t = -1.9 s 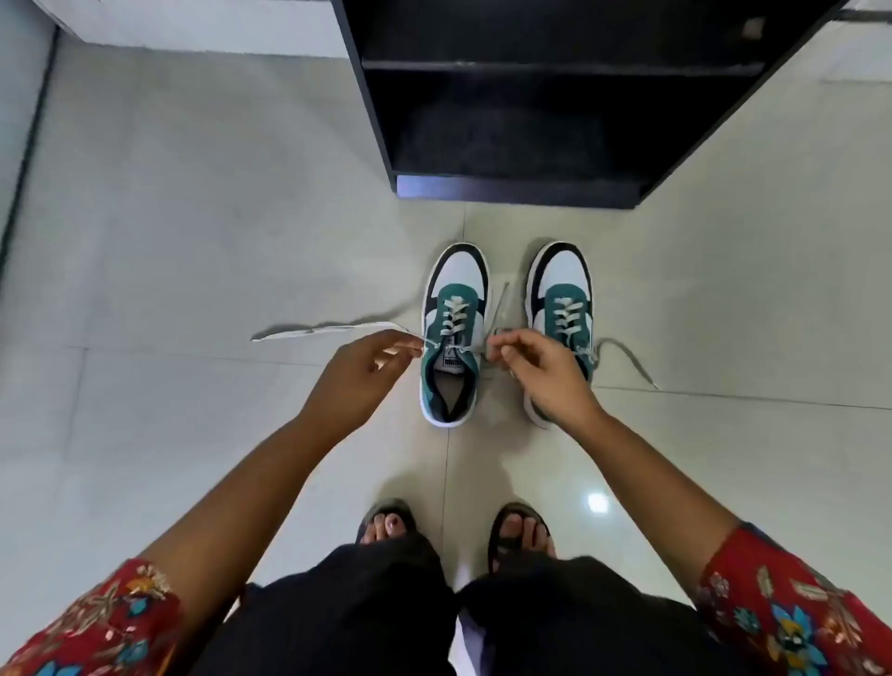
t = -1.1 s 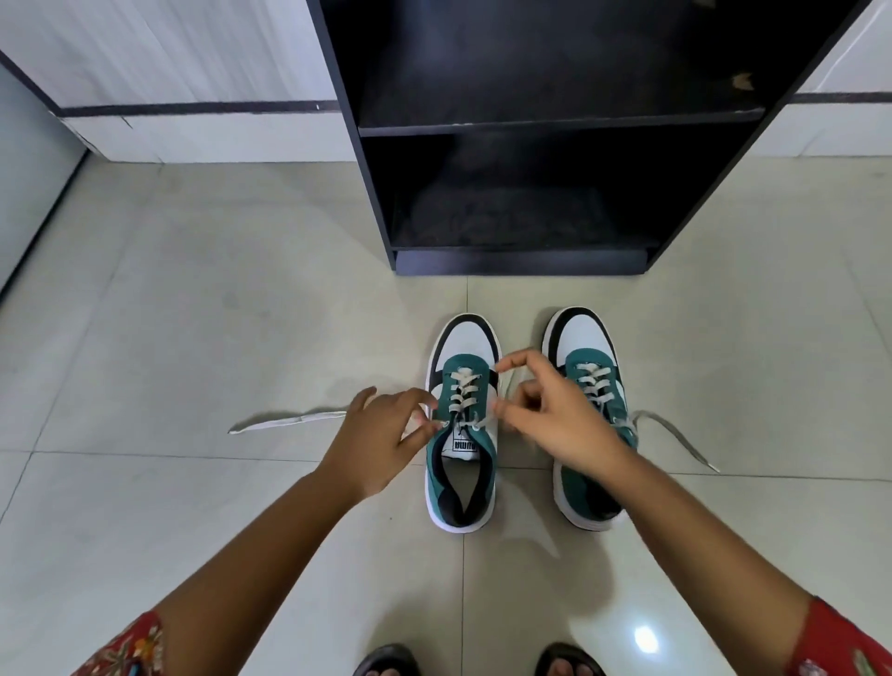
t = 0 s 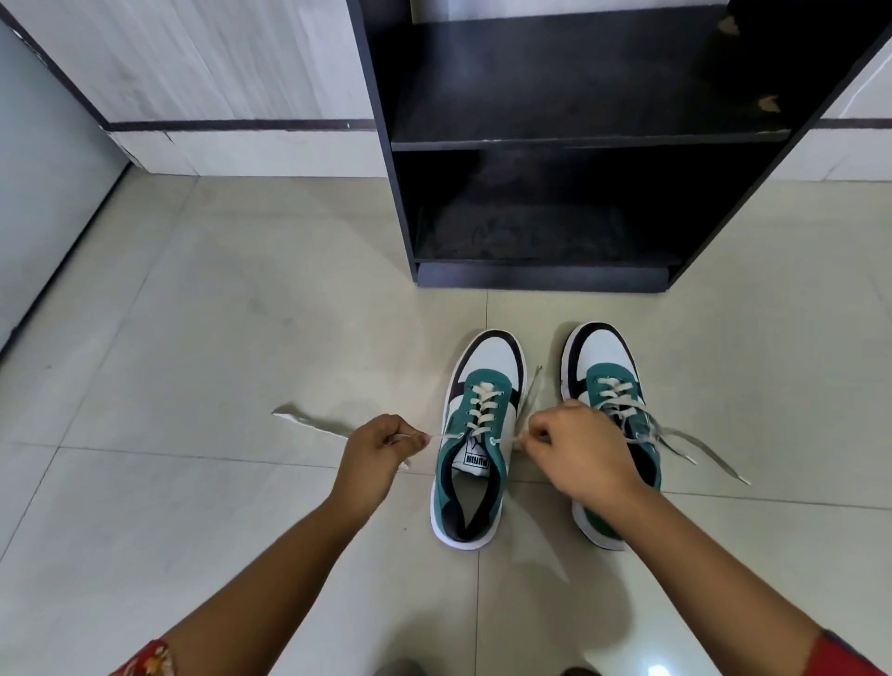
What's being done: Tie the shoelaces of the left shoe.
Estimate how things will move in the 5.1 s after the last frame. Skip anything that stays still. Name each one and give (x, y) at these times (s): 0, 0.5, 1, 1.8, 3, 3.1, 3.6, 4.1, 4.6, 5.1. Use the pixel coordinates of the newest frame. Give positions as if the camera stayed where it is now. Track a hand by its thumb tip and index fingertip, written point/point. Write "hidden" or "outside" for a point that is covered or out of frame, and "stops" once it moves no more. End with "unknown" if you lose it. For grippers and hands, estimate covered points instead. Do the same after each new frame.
left hand: (425, 438)/(416, 449) (421, 447)/(402, 424) (447, 415)/(464, 430) (460, 398)/(484, 376) (437, 370)/(442, 384) (449, 383)/(452, 420) (416, 369)/(393, 405) (436, 435)/(446, 417) (439, 434)/(453, 428) (424, 437)/(433, 443)
right hand: (520, 430)/(547, 455) (516, 421)/(514, 403) (502, 421)/(480, 424) (460, 411)/(474, 444) (481, 424)/(469, 381) (473, 426)/(463, 368) (559, 366)/(584, 396) (484, 434)/(503, 435) (506, 440)/(498, 440) (531, 453)/(521, 475)

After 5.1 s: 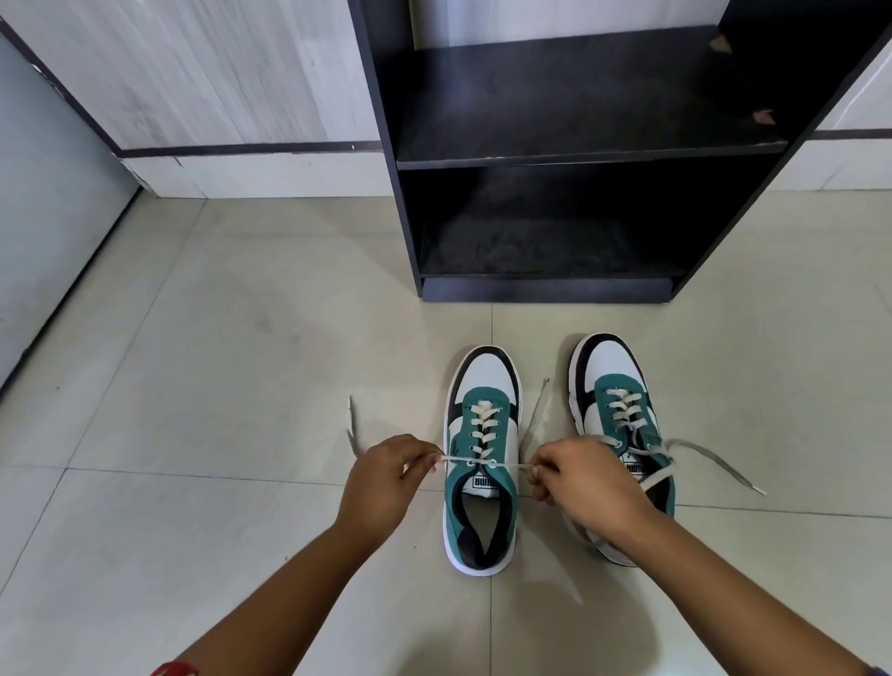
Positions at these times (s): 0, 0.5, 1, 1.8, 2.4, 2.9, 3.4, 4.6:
left hand: (434, 453)/(443, 459) (420, 415)/(448, 445) (440, 418)/(448, 441) (473, 419)/(477, 428) (476, 431)/(468, 431) (474, 431)/(471, 439) (474, 417)/(470, 431) (434, 422)/(419, 437)
right hand: (542, 467)/(533, 491) (530, 432)/(524, 460) (516, 409)/(505, 420) (486, 430)/(485, 407) (492, 406)/(491, 418) (494, 397)/(492, 422) (491, 444)/(494, 445) (528, 437)/(533, 447)

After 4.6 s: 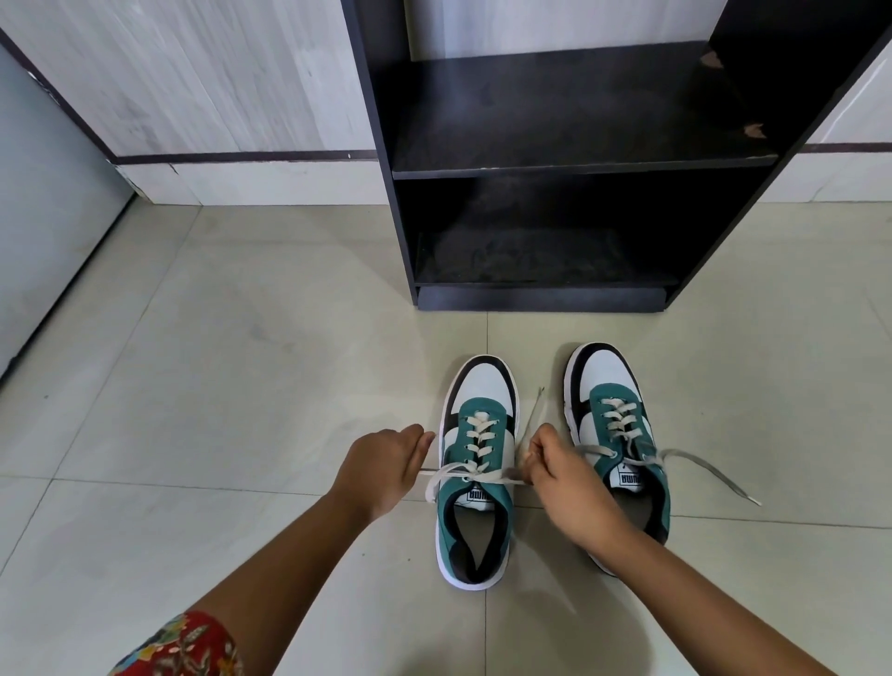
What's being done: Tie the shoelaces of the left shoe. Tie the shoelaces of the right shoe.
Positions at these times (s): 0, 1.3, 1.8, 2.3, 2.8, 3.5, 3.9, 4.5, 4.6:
teal, white and black sneaker: (477, 470) (452, 452) stops
teal, white and black sneaker: (619, 454) (628, 460) (626, 455) (630, 455) (624, 456) (627, 450) (630, 456) (636, 457) (644, 459)
left hand: (428, 433)/(413, 447) (555, 455)/(559, 424) (591, 450)/(591, 447) (586, 432)/(583, 432) (530, 427)/(525, 432) (629, 428)/(594, 445) (594, 428)/(605, 430) (608, 404)/(630, 424) (643, 419)/(647, 447)
right hand: (523, 448)/(527, 457) (672, 462)/(656, 453) (675, 488)/(665, 482) (679, 456)/(711, 497) (709, 490)/(732, 516) (665, 443)/(661, 485) (675, 443)/(677, 446) (662, 414)/(635, 414) (643, 428)/(627, 431)

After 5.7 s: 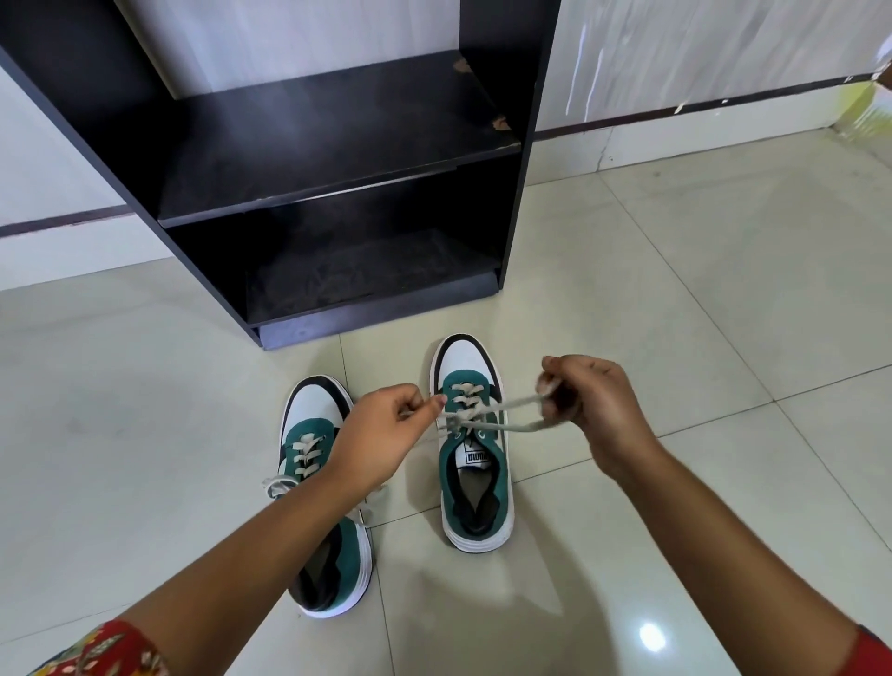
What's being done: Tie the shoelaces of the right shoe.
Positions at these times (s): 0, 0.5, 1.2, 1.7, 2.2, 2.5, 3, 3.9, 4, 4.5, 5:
left hand: (443, 395)/(413, 429) (422, 442)/(426, 420) (445, 427)/(445, 431) (437, 435)/(434, 443) (425, 422)/(440, 440) (442, 403)/(466, 411) (431, 416)/(457, 414) (462, 410)/(464, 416) (471, 420)/(458, 420) (468, 426)/(455, 417) (462, 432)/(442, 421)
right hand: (539, 365)/(545, 387) (539, 453)/(534, 443) (490, 430)/(495, 437) (499, 440)/(507, 453) (516, 425)/(507, 448) (508, 401)/(489, 413) (505, 418)/(484, 414) (496, 403)/(493, 410) (496, 400)/(491, 407) (485, 393)/(475, 409) (471, 425)/(468, 428)

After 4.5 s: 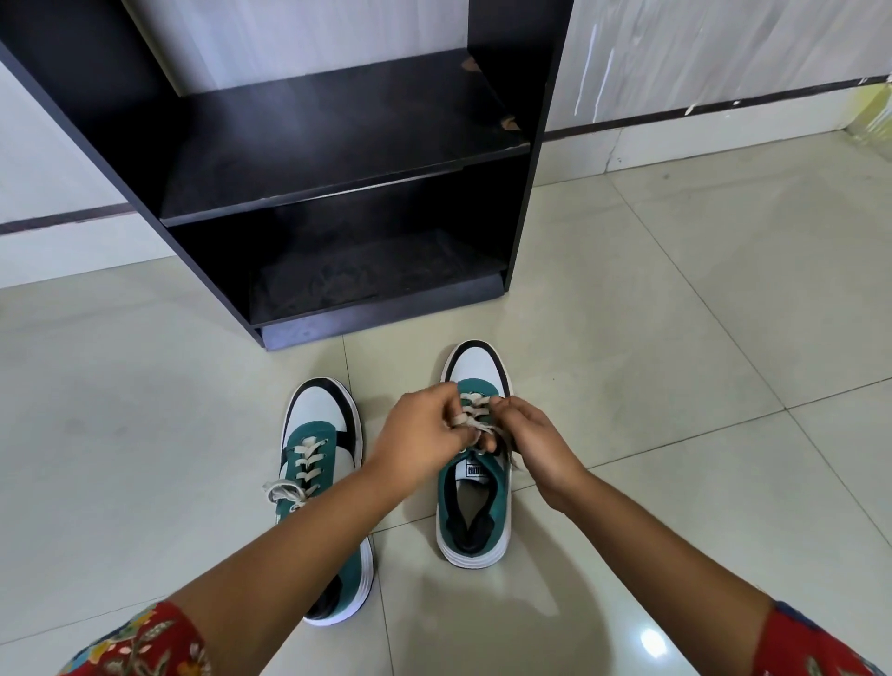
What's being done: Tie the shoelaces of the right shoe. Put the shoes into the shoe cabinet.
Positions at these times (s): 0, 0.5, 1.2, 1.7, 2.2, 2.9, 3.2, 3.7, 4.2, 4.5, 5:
teal, white and black sneaker: (321, 495) (321, 495) (321, 495) (321, 495) (321, 495) (321, 495) (321, 497) (323, 441) outside hidden outside
teal, white and black sneaker: (475, 453) (476, 453) (476, 453) (472, 454) (472, 453) (471, 460) (468, 464) (436, 415) outside hidden outside
left hand: (473, 431)/(460, 422) (467, 438)/(446, 426) (422, 408)/(416, 426) (446, 424)/(429, 437) (434, 423)/(417, 446) (380, 541)/(357, 489) (357, 620)/(336, 568) (345, 542)/(311, 546) unknown
right hand: (491, 398)/(480, 414) (477, 430)/(473, 433) (542, 445)/(533, 456) (508, 437)/(526, 472) (521, 448)/(535, 481) (455, 559)/(469, 486) (460, 560)/(475, 518) (463, 523)/(484, 497) unknown

